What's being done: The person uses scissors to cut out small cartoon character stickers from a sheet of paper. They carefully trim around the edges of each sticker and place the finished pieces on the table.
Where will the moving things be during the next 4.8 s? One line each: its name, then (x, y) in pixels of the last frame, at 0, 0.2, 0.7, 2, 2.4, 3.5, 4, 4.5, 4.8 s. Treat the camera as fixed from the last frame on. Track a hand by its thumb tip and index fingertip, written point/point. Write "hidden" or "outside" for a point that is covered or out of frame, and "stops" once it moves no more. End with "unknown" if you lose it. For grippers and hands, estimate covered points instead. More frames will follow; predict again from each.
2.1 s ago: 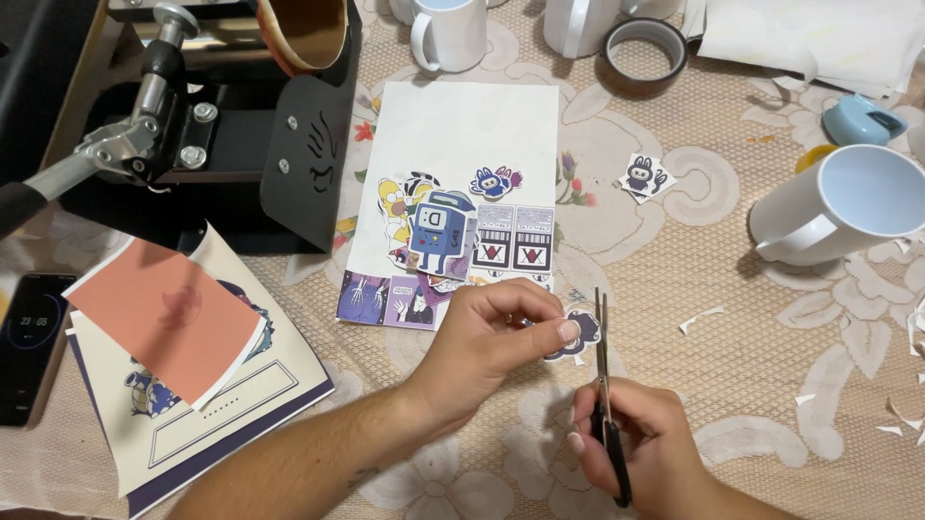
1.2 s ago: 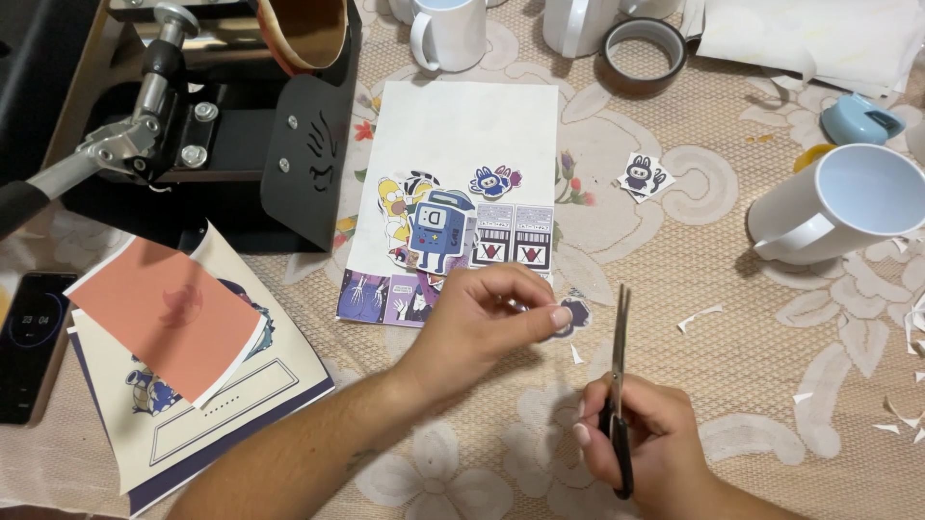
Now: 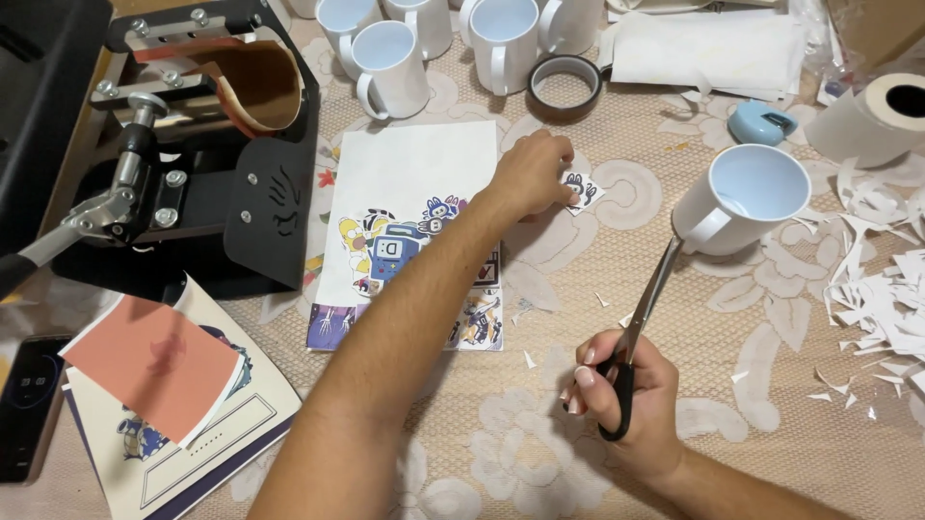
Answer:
black-handled scissors: (629, 344) (631, 343) (626, 336) (640, 336) (649, 336) (605, 355) stops
purple bunny character sticker: (575, 189) (575, 188) (555, 184) (423, 208) (441, 216) (568, 299) stops
left hand: (580, 203)/(566, 170) (577, 202)/(567, 173) (566, 190)/(568, 186) (432, 221)/(421, 194) (448, 226)/(445, 191) (575, 305)/(534, 307) (579, 310)/(539, 314) (578, 308)/(532, 316) (577, 305)/(541, 309)
right hand: (581, 369)/(591, 365) (583, 368)/(591, 364) (581, 364)/(590, 357) (589, 367)/(601, 358) (650, 386)/(596, 351) (559, 405)/(566, 379) (559, 402)/(571, 380) stops

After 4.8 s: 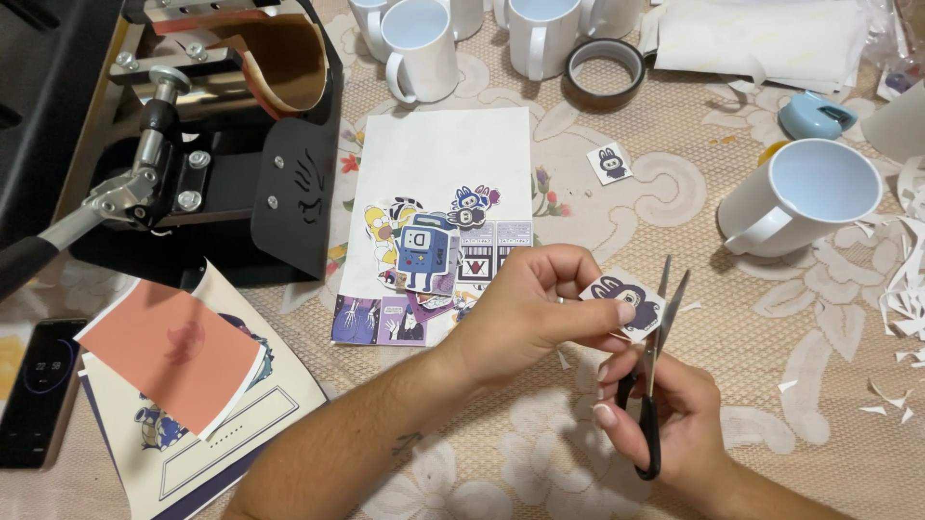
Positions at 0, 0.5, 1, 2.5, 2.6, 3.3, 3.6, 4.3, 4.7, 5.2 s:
black-handled scissors: (649, 358) (646, 367) (641, 365) (633, 339) (632, 339) (626, 344) stops
purple bunny character sticker: (624, 305) (623, 301) (616, 292) (605, 284) (605, 284) (599, 281) (600, 291) stops
left hand: (630, 311)/(589, 313) (629, 305)/(594, 308) (623, 294)/(590, 301) (611, 290)/(581, 287) (611, 290)/(582, 287) (606, 283)/(571, 284) (608, 291)/(575, 294) (607, 288)/(580, 290) (607, 292)/(583, 293) (610, 295)/(586, 296)
right hand: (598, 405)/(612, 390) (596, 403)/(606, 387) (594, 404)/(601, 391) (590, 386)/(587, 359) (589, 386)/(590, 360) (588, 395)/(589, 368) stops

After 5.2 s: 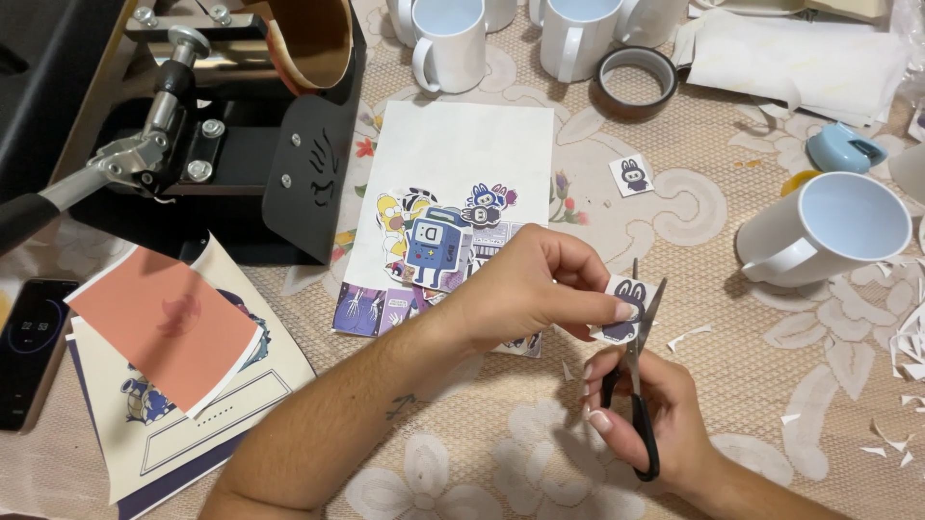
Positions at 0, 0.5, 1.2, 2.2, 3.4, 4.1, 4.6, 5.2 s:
left hand: (631, 312)/(605, 310) (633, 317)/(612, 316) (632, 310)/(604, 309) (624, 290)/(617, 293) (633, 315)/(620, 322) (632, 318)/(622, 323) (632, 308)/(619, 312) (628, 293)/(617, 294)

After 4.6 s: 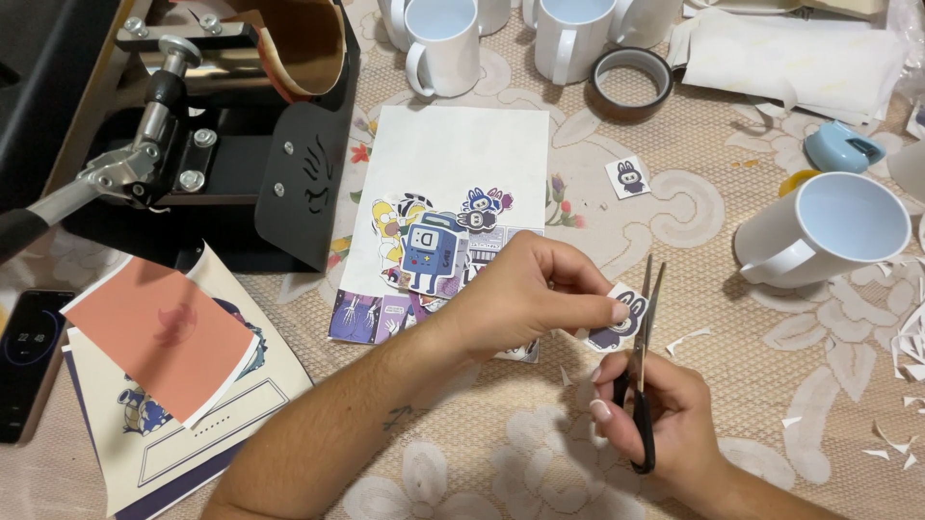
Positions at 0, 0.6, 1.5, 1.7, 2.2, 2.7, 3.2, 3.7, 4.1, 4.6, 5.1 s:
purple bunny character sticker: (616, 318) (610, 305) (620, 287) (618, 285) (624, 290) (624, 291) (625, 289) (627, 288) (624, 289) (627, 304) (624, 304)
left hand: (627, 314)/(614, 318) (624, 299)/(613, 299) (628, 301)/(614, 304) (620, 302)/(608, 276) (623, 298)/(584, 304) (625, 303)/(577, 303) (624, 302)/(585, 303) (626, 294)/(601, 299) (623, 298)/(588, 303) (630, 311)/(598, 312) (631, 306)/(601, 305)

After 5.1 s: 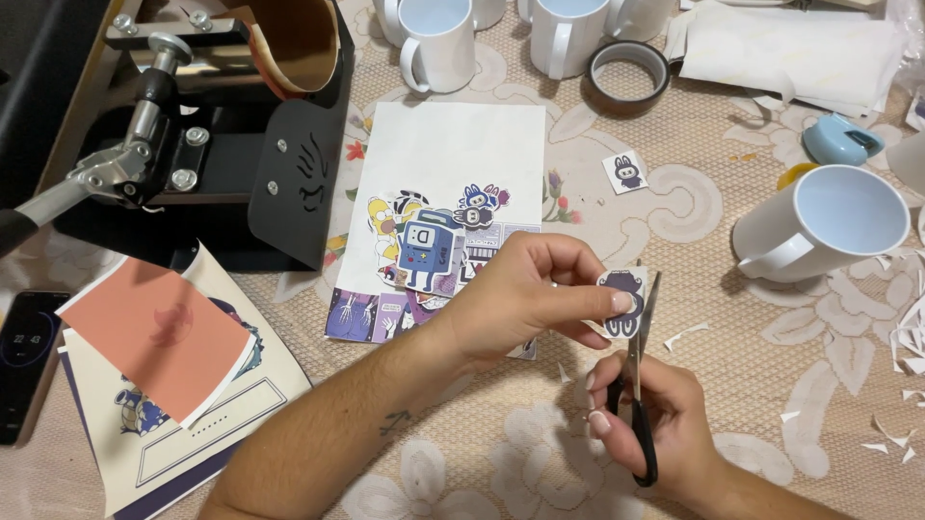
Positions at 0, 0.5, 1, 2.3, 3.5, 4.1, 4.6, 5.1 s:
purple bunny character sticker: (622, 302) (621, 311) (624, 314) (613, 302) (625, 311) (623, 309) (620, 313) (619, 323)
left hand: (628, 303)/(598, 303) (627, 314)/(612, 311) (630, 320)/(615, 314) (623, 306)/(629, 284) (637, 308)/(604, 288) (636, 306)/(603, 283) (634, 294)/(612, 284) (636, 305)/(628, 309)

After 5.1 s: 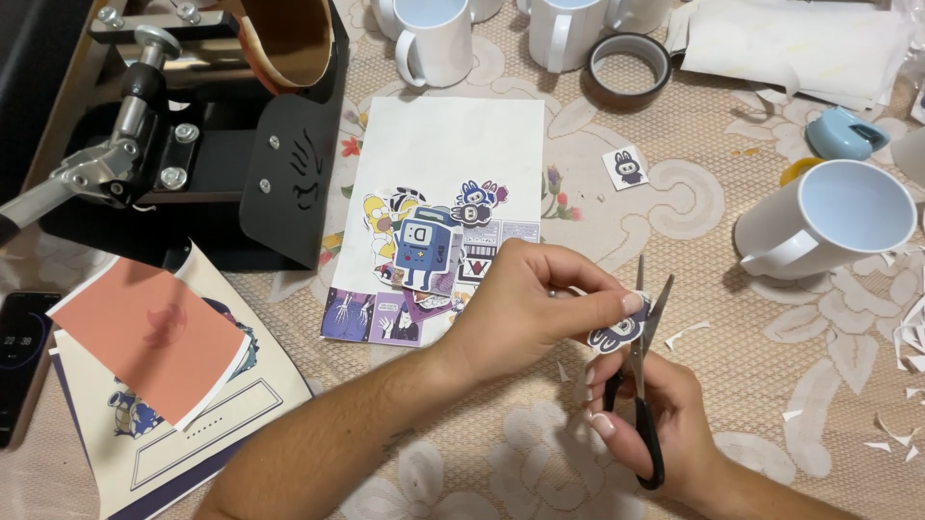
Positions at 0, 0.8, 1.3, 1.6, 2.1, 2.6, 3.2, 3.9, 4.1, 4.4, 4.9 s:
black-handled scissors: (639, 365) (650, 365) (651, 367) (648, 367) (644, 362) (637, 365) (633, 365) (637, 362) (637, 362) (658, 361) (661, 308)
purple bunny character sticker: (620, 322) (636, 330) (643, 332) (639, 329) (622, 319) (610, 310) (607, 304) (609, 288) (610, 287) (601, 307) (558, 307)
left hand: (637, 304)/(629, 308) (639, 315)/(632, 318) (637, 322)/(632, 324) (637, 315)/(628, 317) (631, 304)/(622, 305) (626, 294)/(615, 297) (625, 289)/(614, 292) (627, 289)/(614, 300) (626, 286)/(614, 298) (622, 313)/(594, 318) (570, 320)/(547, 317)
right hand: (593, 412)/(595, 389) (602, 408)/(601, 385) (603, 403)/(604, 382) (600, 400)/(606, 387) (596, 402)/(604, 387) (590, 408)/(599, 390) (589, 406)/(597, 391) (590, 402)/(599, 388) (592, 402)/(598, 388) (607, 396)/(615, 382) (611, 337)/(618, 319)

